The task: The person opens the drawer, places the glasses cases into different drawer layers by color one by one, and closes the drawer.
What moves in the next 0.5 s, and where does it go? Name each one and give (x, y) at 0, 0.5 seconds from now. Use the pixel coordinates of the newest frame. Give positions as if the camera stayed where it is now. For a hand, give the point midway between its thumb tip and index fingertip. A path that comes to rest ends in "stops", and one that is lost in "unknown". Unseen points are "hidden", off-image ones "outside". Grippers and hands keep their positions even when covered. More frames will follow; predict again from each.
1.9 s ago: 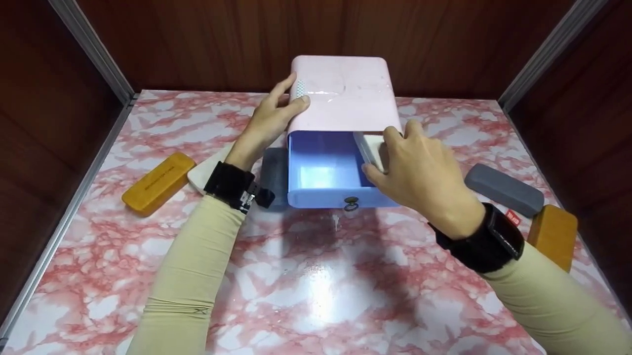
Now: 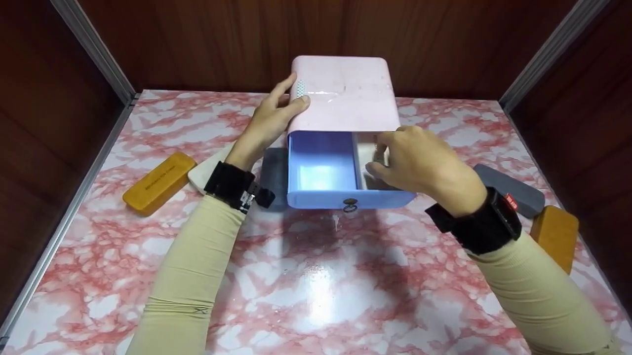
right hand: (379, 162) (385, 146)

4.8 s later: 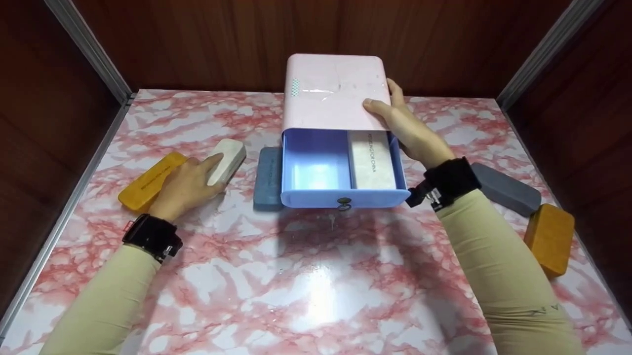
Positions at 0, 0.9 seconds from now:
white glasses case: (220, 166) (217, 137)
left hand: (228, 166) (223, 138)

